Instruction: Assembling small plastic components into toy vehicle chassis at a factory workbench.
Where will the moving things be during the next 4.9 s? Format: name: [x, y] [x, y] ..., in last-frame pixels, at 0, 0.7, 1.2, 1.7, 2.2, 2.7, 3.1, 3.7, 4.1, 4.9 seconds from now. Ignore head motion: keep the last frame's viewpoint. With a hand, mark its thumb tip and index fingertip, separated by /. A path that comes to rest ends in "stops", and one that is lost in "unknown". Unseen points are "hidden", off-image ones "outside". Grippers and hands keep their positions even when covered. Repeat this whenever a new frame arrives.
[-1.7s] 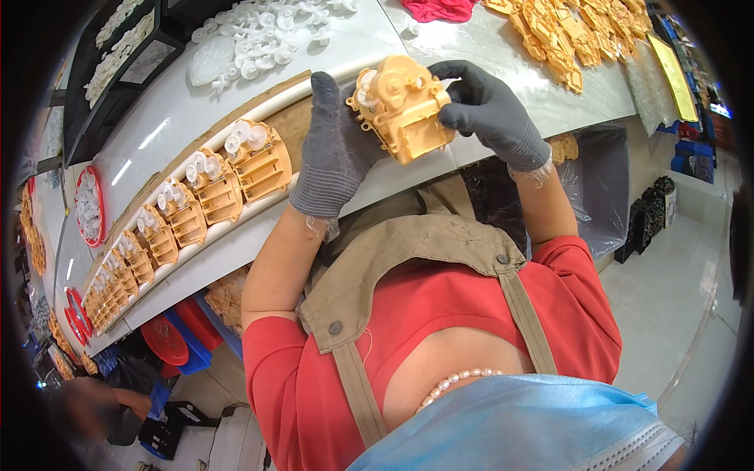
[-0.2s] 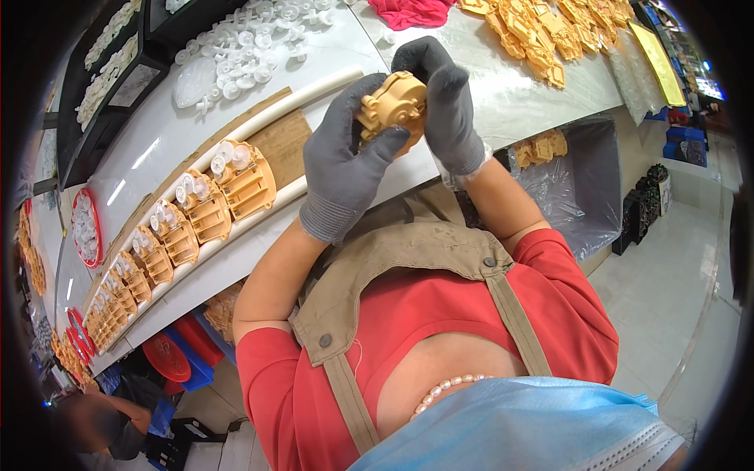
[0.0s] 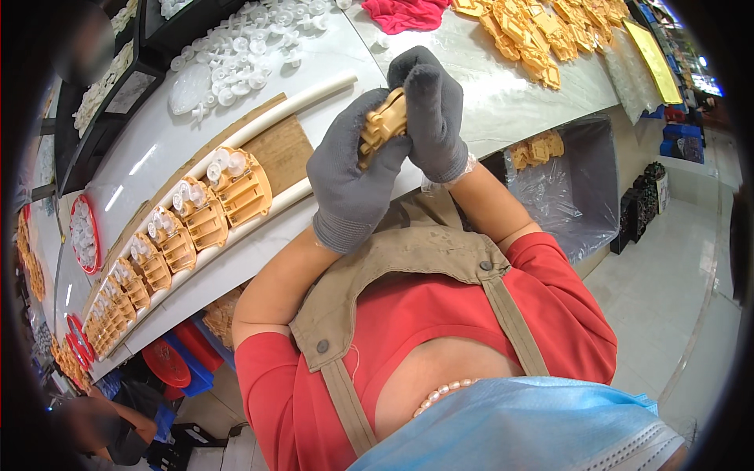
orange chassis with white gears: [379, 125] [389, 121] [355, 99] [350, 104] [365, 112] [368, 120] [335, 117] [312, 74] [352, 95] [374, 112]
orange gearbox cover: [389, 122] [399, 117] [349, 88] [349, 96] [391, 82] [427, 72] [422, 70] [430, 70] [438, 74] [379, 104]
left hand: [408, 140]/[379, 97] [408, 127]/[385, 89] [295, 71]/[331, 59] [316, 84]/[330, 66] [299, 87]/[345, 70] [325, 98]/[347, 82] [270, 87]/[330, 84] [253, 8]/[345, 37] [290, 41]/[366, 56] [341, 74]/[366, 69]
right hand: [412, 68]/[395, 81] [434, 30]/[395, 74] [389, 63]/[375, 53] [376, 103]/[383, 98] [421, 75]/[398, 76] [456, 72]/[441, 72] [452, 67]/[441, 71] [461, 75]/[446, 72] [466, 77]/[452, 79] [410, 104]/[408, 109]

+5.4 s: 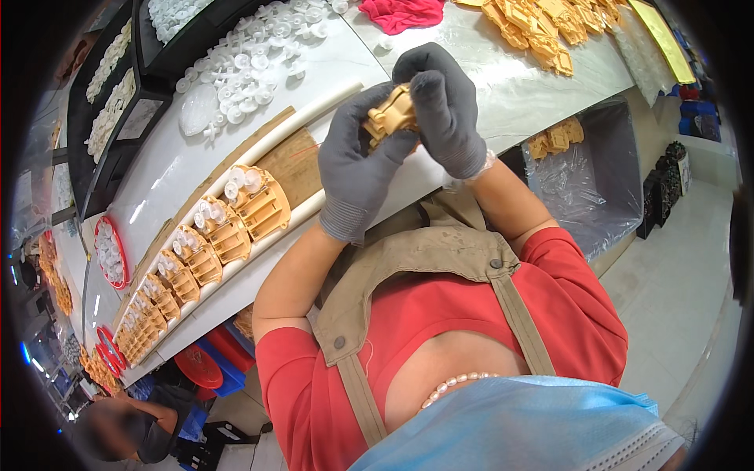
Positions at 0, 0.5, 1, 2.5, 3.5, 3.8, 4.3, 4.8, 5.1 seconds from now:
orange chassis with white gears: [389, 115] [387, 129] [397, 122] [344, 111] [362, 125] [355, 107] [337, 117] [365, 89] [375, 83]
orange gearbox cover: [396, 113] [395, 128] [405, 128] [336, 123] [367, 133] [358, 117] [330, 131] [369, 80] [381, 75]
left hand: [412, 130]/[384, 89] [418, 142]/[385, 102] [421, 149]/[391, 92] [322, 142]/[305, 73] [386, 151]/[350, 101] [377, 130]/[331, 75] [365, 138]/[300, 86] [395, 132]/[327, 59] [397, 114]/[347, 60]
right hand: [420, 68]/[399, 71] [408, 57]/[395, 86] [443, 57]/[413, 80] [365, 128]/[375, 90] [382, 140]/[381, 94] [380, 122]/[375, 80] [377, 140]/[374, 91] [380, 91]/[380, 59] [387, 112]/[397, 67]

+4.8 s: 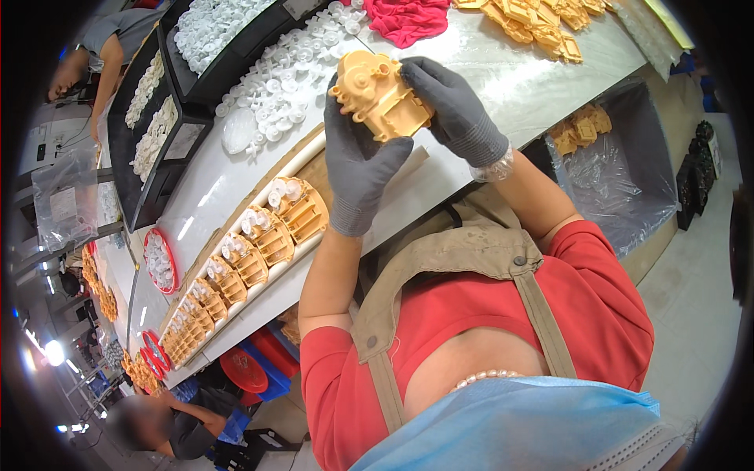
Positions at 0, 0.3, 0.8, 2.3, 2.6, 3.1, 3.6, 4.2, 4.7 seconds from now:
orange chassis with white gears: [379, 101] [387, 95] [439, 124] hidden hidden hidden hidden hidden hidden
orange gearbox cover: [382, 93] [392, 87] [443, 115] hidden hidden hidden hidden hidden hidden
orange chassis with white gears: [298, 208] [298, 208] [298, 208] [324, 172] [335, 149] [388, 136] [387, 140] [397, 141] [382, 143]
orange gearbox cover: hidden hidden hidden hidden [506, 26] [503, 35] [514, 16] [519, 111] [410, 121]
orange gearbox cover: hidden hidden hidden hidden hidden [523, 119] [523, 119] [526, 137] [420, 84]
left hand: [408, 136]/[342, 80] [409, 120]/[361, 78] [443, 145]/[414, 101] [312, 183]/[278, 161] [308, 163]/[321, 144] [363, 130]/[374, 115] [361, 136]/[370, 116] [356, 127]/[377, 112] [324, 125]/[366, 100]
right hand: [394, 102]/[391, 73] [404, 120]/[405, 78] [446, 138]/[444, 91] outside [491, 6]/outside [491, 46]/[518, 18] [503, 11]/outside [537, 122]/[512, 83] [436, 126]/[430, 124]

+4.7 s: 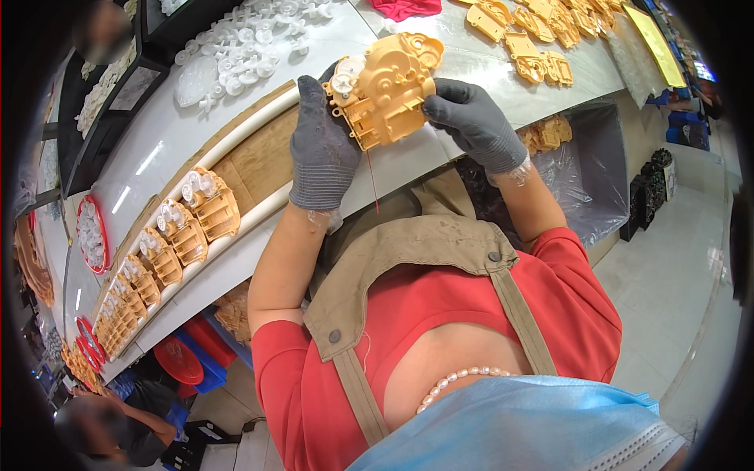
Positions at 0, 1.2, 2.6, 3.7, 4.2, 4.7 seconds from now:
orange chassis with white gears: [363, 108] [392, 112] [555, 129] hidden hidden hidden
orange chassis with white gears: [212, 203] [212, 203] [254, 161] [321, 124] [359, 114] [375, 117]
orange gearbox cover: [395, 92] [393, 103] [559, 124] hidden hidden hidden
orange gearbox cover: [419, 54] [415, 43] [415, 43] [501, 26] [453, 49] [451, 68]
left hand: [302, 78]/[352, 62] [411, 129]/[386, 81] [273, 180]/[248, 162] [295, 129]/[300, 106] [334, 118]/[346, 100] [338, 107]/[362, 84]
right hand: [424, 101]/[413, 99] [399, 90]/[400, 74] [566, 125]/[561, 123] [510, 41]/[515, 28] [479, 80]/[452, 84] [474, 93]/[456, 94]

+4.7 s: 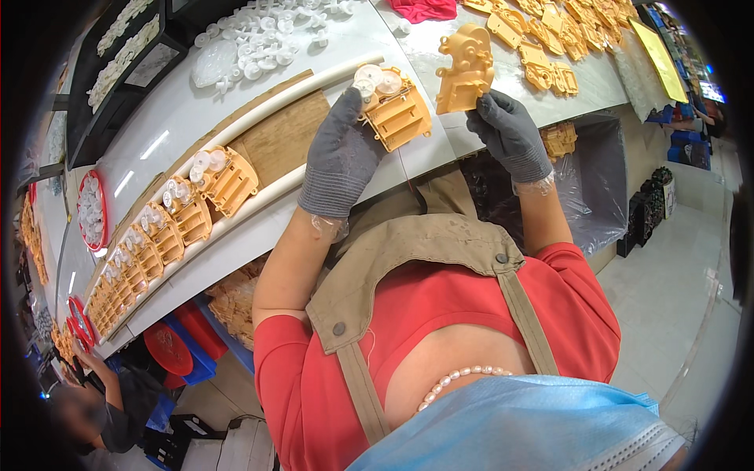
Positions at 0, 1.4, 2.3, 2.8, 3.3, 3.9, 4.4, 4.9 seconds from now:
orange chassis with white gears: [392, 107] [412, 111] [449, 82] [606, 145] [572, 141] hidden hidden hidden
orange gearbox cover: [465, 69] [408, 110] [412, 82] [608, 141] [574, 139] hidden hidden hidden
small white plastic gear: [402, 29] [402, 29] [402, 29] [402, 29] [365, 24] [292, 22] hidden hidden
left hand: [358, 94]/[381, 77] [400, 97]/[387, 74] [413, 81]/[388, 47] [412, 77]/[409, 55] [421, 30]/[424, 11] [282, 24]/[295, 7] [95, 215]/[90, 205] [96, 225]/[89, 220]
right hand: [486, 94]/[468, 95] [442, 101]/[435, 96] [416, 121]/[422, 69] [603, 143]/[603, 143] [573, 137]/[574, 132] [596, 109]/[600, 106] [535, 91]/[541, 81] [533, 88]/[536, 81]

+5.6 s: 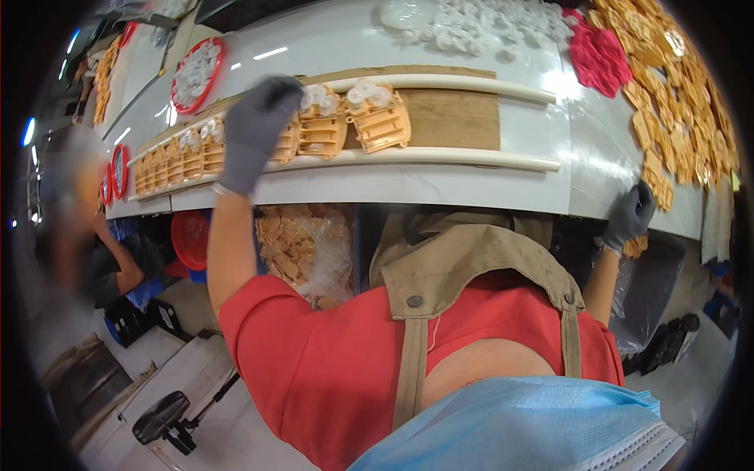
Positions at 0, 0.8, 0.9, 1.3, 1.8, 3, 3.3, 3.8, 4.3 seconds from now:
orange chassis with white gears: [378, 117] [461, 119] [463, 117] [478, 115] [516, 147] [540, 167] [548, 151] stops
orange gearbox cover: hidden hidden [640, 121] [644, 109] [559, 127] [588, 176] stops
small white plastic gear: hidden hidden hidden hidden [511, 117] [522, 116] [554, 96] [559, 123] [558, 123]
left hand: [298, 95]/[296, 85] [453, 135]/[452, 85] [460, 131]/[427, 66] [477, 124]/[443, 66] [484, 134]/[515, 115] [509, 72]/[551, 116] [512, 63]/[561, 114] [512, 68]/[550, 120] [515, 70]/[551, 121]
right hand: [637, 188]/[642, 183] [649, 138]/[661, 123] [644, 124]/[653, 111] [646, 125]/[651, 113] [584, 125]/[571, 102] [534, 110]/[526, 90] [563, 99]/[560, 87] [564, 117]/[560, 106] [566, 117]/[565, 105]

